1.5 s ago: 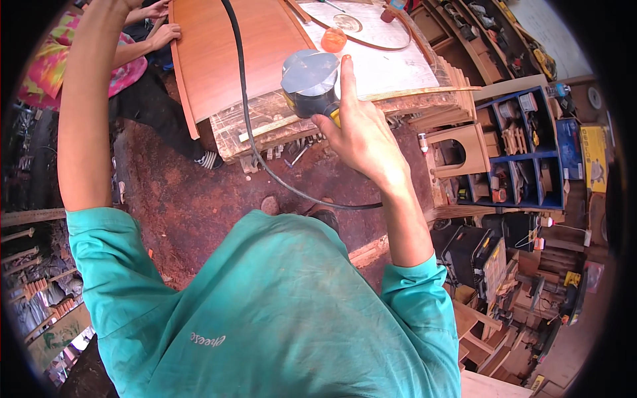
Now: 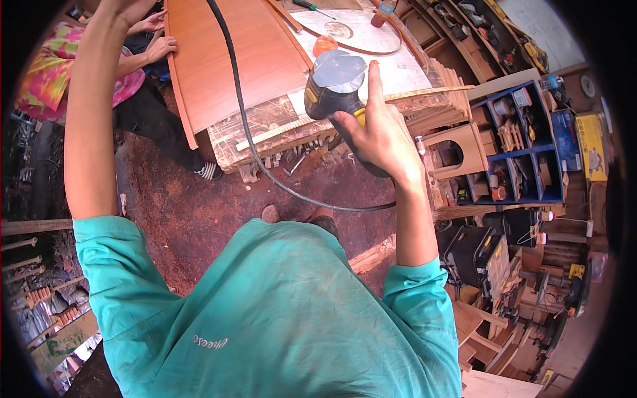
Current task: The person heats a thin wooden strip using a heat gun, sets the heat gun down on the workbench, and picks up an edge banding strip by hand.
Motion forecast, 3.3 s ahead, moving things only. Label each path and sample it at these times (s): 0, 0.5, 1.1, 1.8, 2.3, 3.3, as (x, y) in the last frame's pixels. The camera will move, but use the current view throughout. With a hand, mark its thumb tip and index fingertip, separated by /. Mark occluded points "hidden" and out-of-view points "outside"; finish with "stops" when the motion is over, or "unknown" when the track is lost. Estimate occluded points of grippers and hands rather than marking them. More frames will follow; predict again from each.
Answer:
gray and yellow corded heat gun: (336, 90) (328, 95) (284, 103) (243, 107) (279, 102) (371, 92)
right hand: (342, 115)/(381, 67) (332, 115)/(371, 64) (291, 133)/(322, 72) (263, 134)/(287, 69) (296, 132)/(325, 72) (377, 106)/(409, 72)

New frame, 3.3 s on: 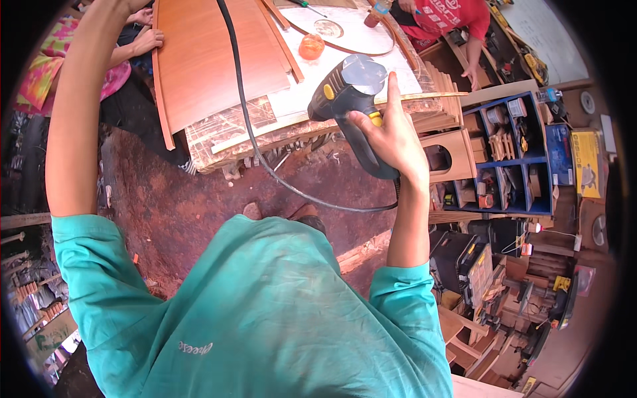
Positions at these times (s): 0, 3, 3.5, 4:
gray and yellow corded heat gun: (350, 98) (292, 101) (290, 97) (340, 95)
right hand: (355, 113)/(394, 77) (296, 120)/(343, 67) (289, 119)/(334, 67) (342, 112)/(389, 71)

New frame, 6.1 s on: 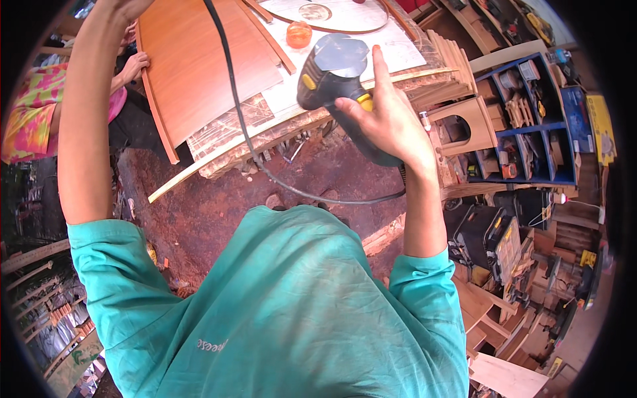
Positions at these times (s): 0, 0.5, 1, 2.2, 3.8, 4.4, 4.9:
gray and yellow corded heat gun: (334, 82) (340, 76) (353, 76) (396, 69) (443, 67) (458, 61) (461, 61)
right hand: (342, 97)/(383, 47) (348, 98)/(387, 49) (359, 95)/(399, 50) (398, 83)/(431, 50) (447, 78)/(470, 56) (462, 71)/(486, 54) (466, 74)/(489, 59)

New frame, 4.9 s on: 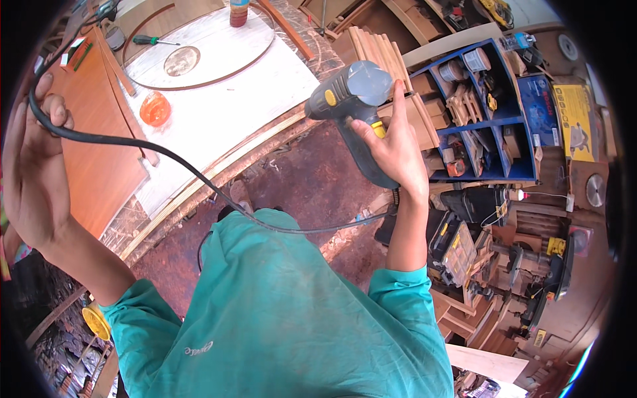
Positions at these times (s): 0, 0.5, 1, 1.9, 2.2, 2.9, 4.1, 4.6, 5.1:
gray and yellow corded heat gun: (352, 99) (372, 95) (389, 82) (412, 77) (418, 75) (418, 69) (411, 66) (408, 67) (411, 63)
right hand: (357, 122)/(403, 83) (376, 115)/(417, 85) (391, 100)/(429, 75) (418, 90)/(447, 71) (423, 87)/(451, 70) (425, 80)/(448, 65) (419, 75)/(444, 55) (415, 78)/(443, 61) (418, 73)/(441, 55)

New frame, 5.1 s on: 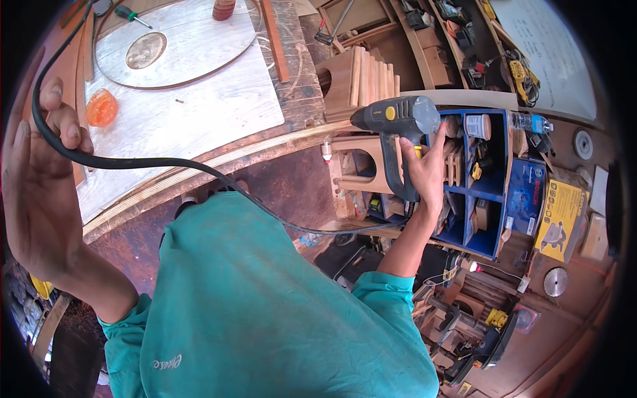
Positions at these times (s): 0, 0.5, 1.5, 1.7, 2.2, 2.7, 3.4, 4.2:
gray and yellow corded heat gun: (400, 121) (404, 123) (365, 131) (359, 132) (343, 137) (337, 141) (346, 134) (377, 117)
right hand: (403, 138)/(441, 123) (406, 138)/(444, 121) (373, 152)/(425, 126) unknown

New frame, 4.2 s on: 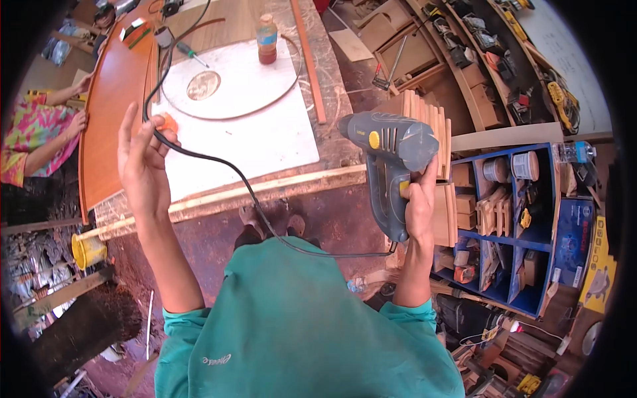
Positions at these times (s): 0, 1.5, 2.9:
gray and yellow corded heat gun: (391, 149) (260, 6) (295, 68)
curled brown edge banding strip: (224, 118) (227, 99) (40, 179)
left hand: (145, 123)/(139, 104) (236, 147)/(236, 130) (53, 298)/(27, 263)
right hand: (407, 183)/(426, 139) (270, 15)/outside (273, 144)/(421, 60)

